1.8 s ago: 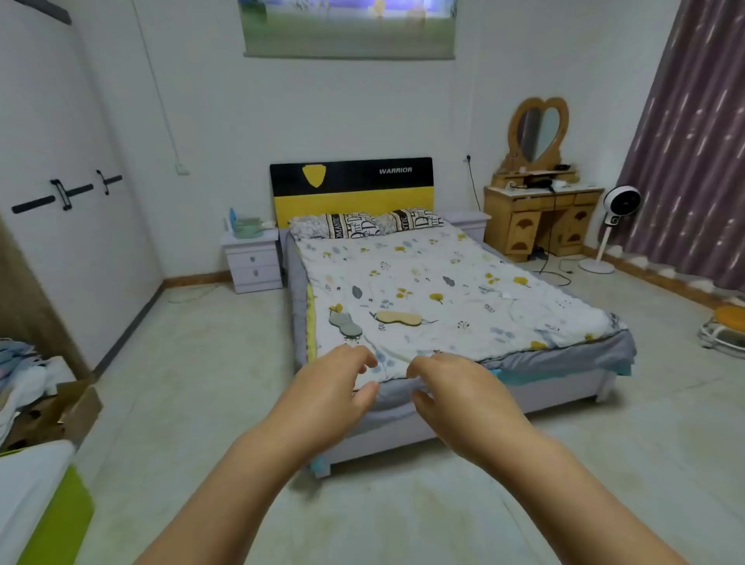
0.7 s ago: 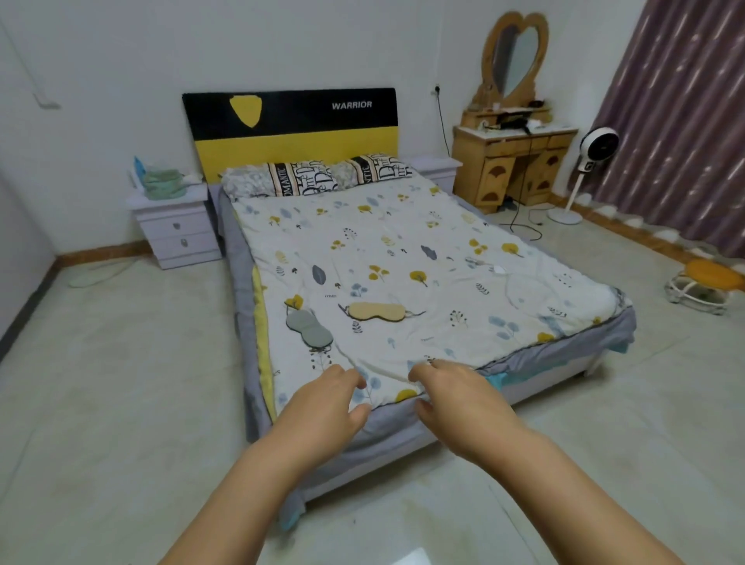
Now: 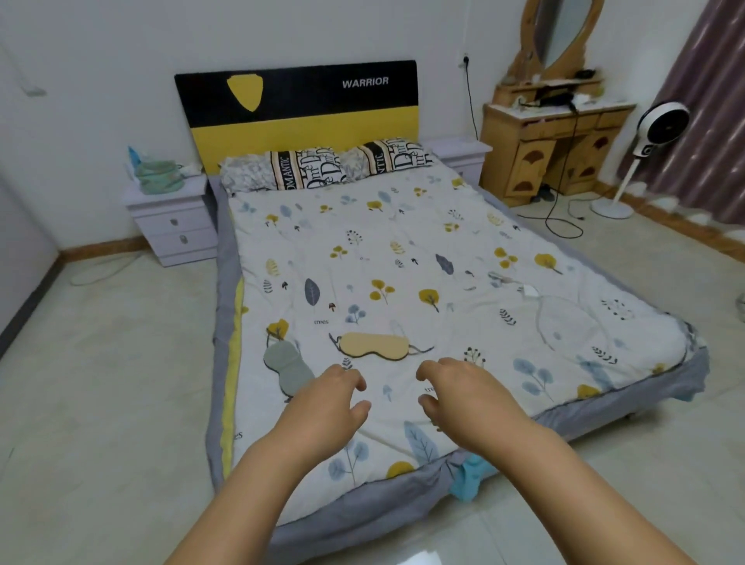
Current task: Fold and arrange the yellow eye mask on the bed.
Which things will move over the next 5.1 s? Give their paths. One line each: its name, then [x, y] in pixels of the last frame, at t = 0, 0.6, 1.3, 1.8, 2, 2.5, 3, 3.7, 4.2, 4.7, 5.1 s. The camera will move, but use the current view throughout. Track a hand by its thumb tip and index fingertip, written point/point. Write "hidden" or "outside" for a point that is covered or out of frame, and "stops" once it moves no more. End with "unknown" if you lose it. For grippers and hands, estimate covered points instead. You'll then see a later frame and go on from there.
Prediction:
yellow eye mask with green back: [374, 345] [374, 345] [374, 345] [375, 342] [376, 346] [383, 346] [368, 344] [381, 348] [378, 349] [383, 346] [414, 328]
left hand: [370, 391]/[367, 377] [374, 301]/[372, 298] [369, 323]/[368, 326] [363, 339]/[360, 339] [355, 348]/[355, 343] [363, 337]/[358, 337] [356, 333]/[365, 338] [373, 341]/[369, 336] [374, 344]/[368, 333] [371, 334]/[370, 340] [401, 316]/[398, 322]
right hand: [421, 385]/[420, 370] [412, 296]/[411, 295] [405, 316]/[402, 319] [399, 337]/[397, 333] [396, 343]/[399, 333] [407, 335]/[408, 334] [371, 334]/[367, 333] [389, 339]/[390, 333] [380, 346]/[385, 333] [390, 333]/[395, 336] [422, 316]/[426, 320]

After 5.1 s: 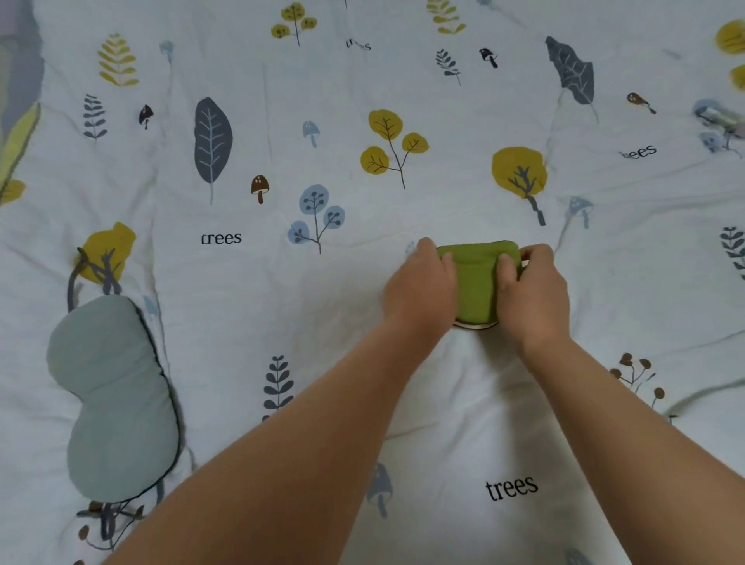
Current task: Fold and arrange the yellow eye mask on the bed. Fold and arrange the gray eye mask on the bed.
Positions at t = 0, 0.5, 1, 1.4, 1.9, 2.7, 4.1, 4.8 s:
gray eye mask with pink back: [116, 396] [116, 396] [116, 396] [116, 396] [132, 406] [245, 360] [295, 370] [303, 370]
left hand: [443, 248]/[431, 257] [436, 256]/[428, 270] [356, 310]/[362, 315] [226, 344]/[235, 342] [121, 346]/[133, 336] [181, 345]/[168, 332] [206, 346]/[218, 326] [282, 352]/[273, 319]
right hand: [507, 251]/[513, 256] [514, 256]/[520, 267] [452, 314]/[448, 323] [296, 383]/[295, 379] [172, 410]/[186, 415] [315, 330]/[320, 314] [330, 341]/[341, 300] [312, 350]/[328, 304]

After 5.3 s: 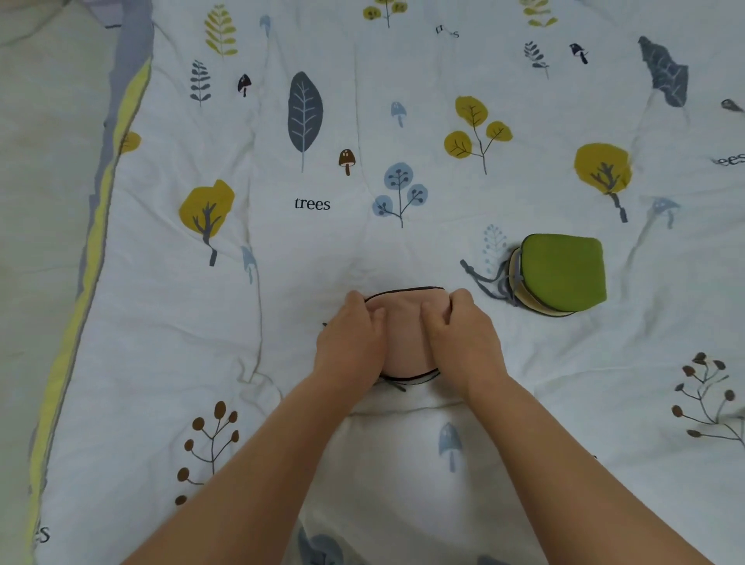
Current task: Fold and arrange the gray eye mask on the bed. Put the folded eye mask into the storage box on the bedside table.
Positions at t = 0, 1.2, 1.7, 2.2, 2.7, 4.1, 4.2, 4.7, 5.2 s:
gray eye mask with pink back: [406, 333] [564, 269] [562, 298] [658, 392] hidden hidden hidden hidden hidden
left hand: [378, 304]/[369, 316] [526, 249]/[502, 255] [525, 272]/[510, 262] [515, 297]/[500, 269] unknown
right hand: [430, 297]/[442, 318] [569, 240]/[579, 252] [566, 263]/[585, 276] [618, 272]/[667, 264] unknown

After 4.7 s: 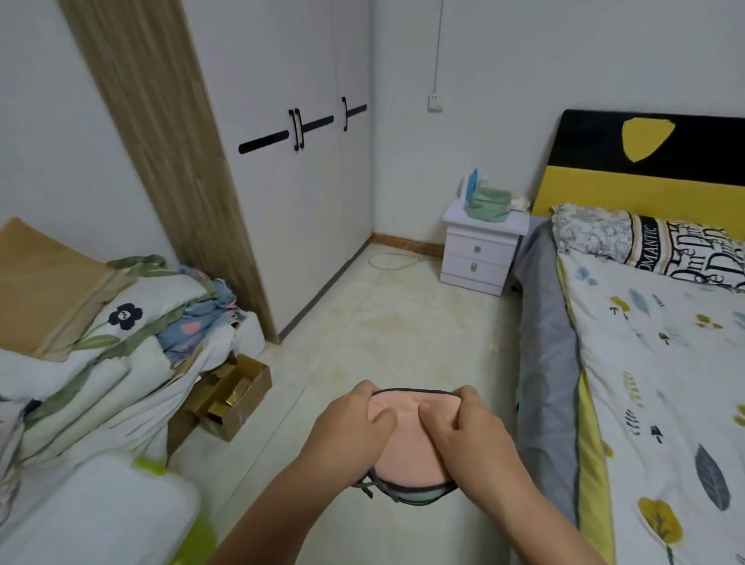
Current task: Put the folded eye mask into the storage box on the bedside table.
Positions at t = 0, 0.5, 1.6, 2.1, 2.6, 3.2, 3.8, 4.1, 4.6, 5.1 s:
gray eye mask with pink back: [411, 443] [362, 300] [423, 184] [443, 160] [476, 149] [488, 146] [497, 162] [496, 179] [489, 203] [487, 213]
left hand: [384, 398]/[383, 388] [353, 275]/[356, 276] [416, 172]/[418, 174] [439, 151]/[440, 153] [471, 140]/[472, 143] [486, 138]/[487, 141] [495, 156]/[497, 158] [494, 173]/[495, 175] [488, 198]/[486, 201] [484, 208]/[483, 210]
right hand: [428, 396]/[441, 401] [377, 272]/[388, 281] [432, 168]/[437, 176] [452, 146]/[457, 154] [483, 138]/[488, 142] [495, 137]/[500, 142] [503, 156]/[508, 160] [500, 175]/[506, 180] [493, 199]/[498, 203] [492, 209]/[495, 213]

